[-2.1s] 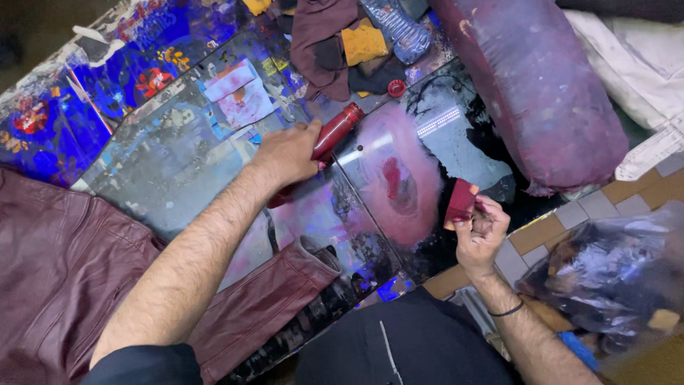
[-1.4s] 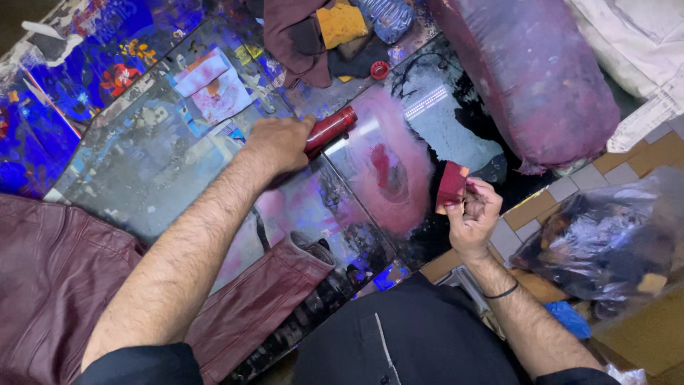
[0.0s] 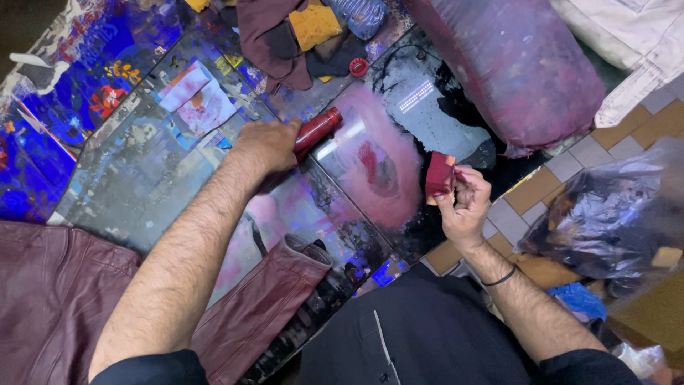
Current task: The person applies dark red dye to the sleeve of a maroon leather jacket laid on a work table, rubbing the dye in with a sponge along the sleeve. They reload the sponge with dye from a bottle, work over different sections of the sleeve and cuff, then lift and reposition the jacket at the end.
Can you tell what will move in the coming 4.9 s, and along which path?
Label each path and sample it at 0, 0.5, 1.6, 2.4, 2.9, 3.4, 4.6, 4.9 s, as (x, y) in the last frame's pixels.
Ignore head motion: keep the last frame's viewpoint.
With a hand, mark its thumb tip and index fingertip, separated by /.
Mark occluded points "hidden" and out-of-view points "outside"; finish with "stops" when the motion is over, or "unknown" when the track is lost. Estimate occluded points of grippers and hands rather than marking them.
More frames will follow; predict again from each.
red plastic dye bottle: (297, 145) (296, 144) (296, 145) (295, 144) (301, 143) (267, 75) (297, 37) (297, 37)
orange sponge stained dark red: (439, 176) (438, 176) (437, 175) (437, 175) (380, 108) (419, 159) (374, 144) (408, 165)
left hand: (291, 154)/(294, 128) (290, 156)/(295, 128) (291, 154)/(295, 126) (292, 157)/(295, 125) (304, 160)/(310, 122) (292, 82)/(257, 36) (266, 74)/(211, 53) (253, 253)/(216, 240)
right hand: (438, 189)/(463, 171) (436, 189)/(462, 171) (437, 191)/(461, 174) (436, 189)/(460, 171) (393, 95)/(379, 94) (436, 149)/(423, 140) (378, 158)/(372, 144) (406, 178)/(399, 167)

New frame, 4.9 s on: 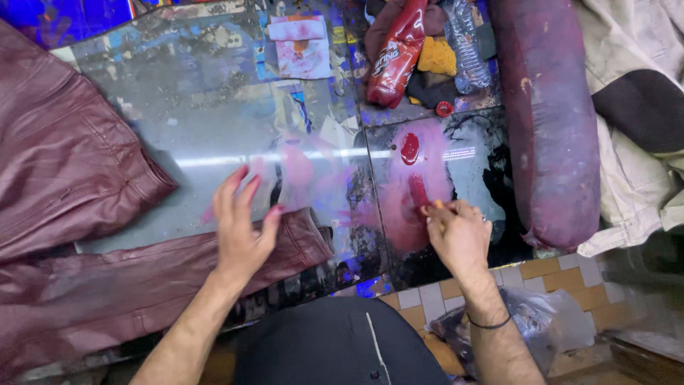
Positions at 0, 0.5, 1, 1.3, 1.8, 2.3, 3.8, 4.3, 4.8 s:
orange sponge stained dark red: (436, 210) (415, 194) (367, 239) (137, 316) (98, 289) (103, 281) (113, 320) (147, 301) (150, 280)
left hand: (277, 209)/(256, 178) (159, 320)/(126, 306) (120, 341)/(104, 323) (44, 323)/(45, 303) (78, 338)/(44, 293) (65, 339)/(32, 296) (75, 333)/(51, 277) stops
right hand: (428, 218)/(427, 207) (426, 203)/(422, 197) (358, 253)/(366, 234) (149, 330)/(148, 310) (93, 301)/(81, 292) (101, 296)/(93, 286) (110, 331)/(102, 318) (136, 311)/(130, 302) (140, 294)/(132, 284)

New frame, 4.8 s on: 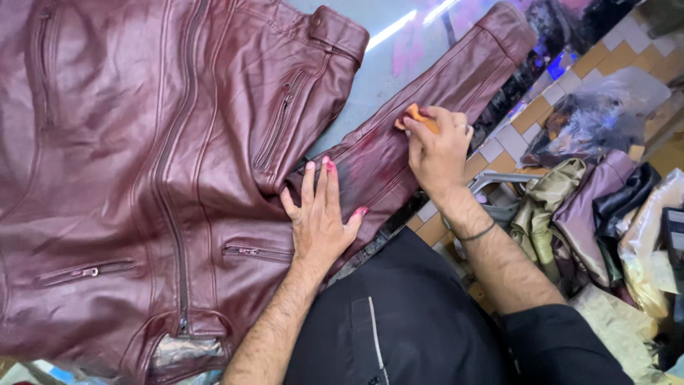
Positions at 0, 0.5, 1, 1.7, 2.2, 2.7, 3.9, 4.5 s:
orange sponge stained dark red: (414, 118) (416, 140) (406, 111) (347, 165) (365, 171) (365, 190) (482, 13) outside
left hand: (362, 211)/(328, 163) (364, 211)/(329, 163) (363, 211)/(328, 162) (359, 218)/(322, 167) (361, 217)/(326, 166) (364, 219)/(329, 164) (360, 210)/(325, 188) (355, 228)/(312, 221)
right hand: (405, 142)/(398, 131) (417, 161)/(404, 152) (400, 132)/(390, 124) (362, 173)/(347, 167) (390, 175)/(369, 171) (381, 193)/(369, 193) (491, 35)/(490, 16) outside

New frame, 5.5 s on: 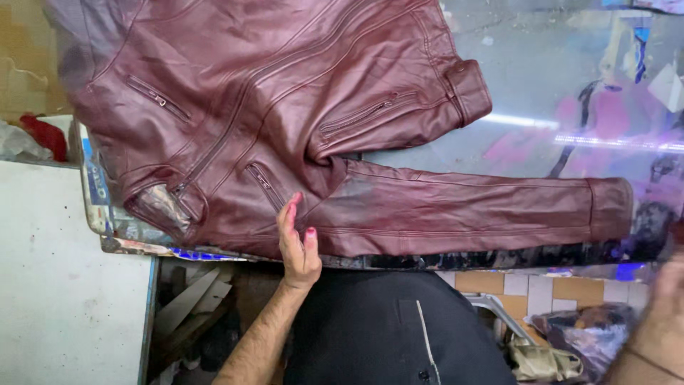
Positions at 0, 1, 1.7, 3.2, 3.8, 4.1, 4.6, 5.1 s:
orange sponge stained dark red: (678, 235) (350, 218) (302, 222) (377, 215) (359, 204) (337, 199) (392, 210) (372, 189)
left hand: (312, 229)/(293, 202) (301, 252)/(294, 197) (294, 254)/(290, 194) (291, 260)/(283, 197) (302, 210)/(315, 171) (299, 211)/(314, 172) (313, 200)/(327, 179) (317, 184)/(327, 173)
right hand: (681, 228)/(672, 219) (358, 234)/(348, 223) (317, 232)/(307, 221) (368, 231)/(365, 218) (352, 218)/(350, 210) (346, 215)/(344, 197) (373, 217)/(378, 206) (359, 204)/(353, 191)

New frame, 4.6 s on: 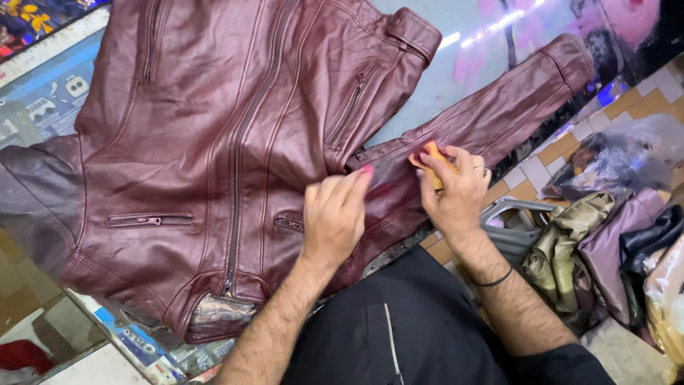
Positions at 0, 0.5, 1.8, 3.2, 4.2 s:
orange sponge stained dark red: (427, 159) (397, 155) (367, 163) (458, 125) (404, 148)
left hand: (362, 196)/(366, 168) (351, 184)/(351, 169) (339, 194)/(343, 168) stops
right hand: (414, 177)/(413, 164) (394, 176)/(382, 169) (379, 175)/(368, 168) (444, 143)/(439, 133) (408, 163)/(398, 159)

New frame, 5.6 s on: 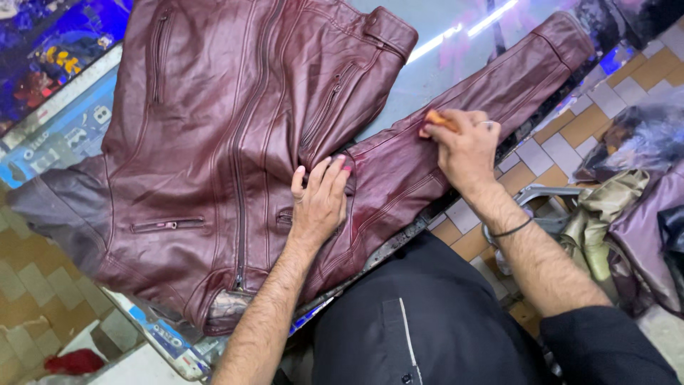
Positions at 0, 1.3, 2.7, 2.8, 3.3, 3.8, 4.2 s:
orange sponge stained dark red: (436, 121) (364, 201) (372, 181) (371, 177) (420, 147) (415, 163) (406, 178)
left hand: (341, 189)/(345, 168) (342, 203)/(341, 171) (367, 263)/(321, 211) (368, 262)/(321, 211) (376, 251)/(343, 209) (371, 256)/(333, 205) (372, 255)/(332, 204)
right hand: (427, 144)/(414, 139) (383, 197)/(365, 193) (376, 197)/(366, 190) (376, 191)/(366, 183) (419, 171)/(411, 163) (426, 176)/(411, 172) (423, 184)/(408, 179)

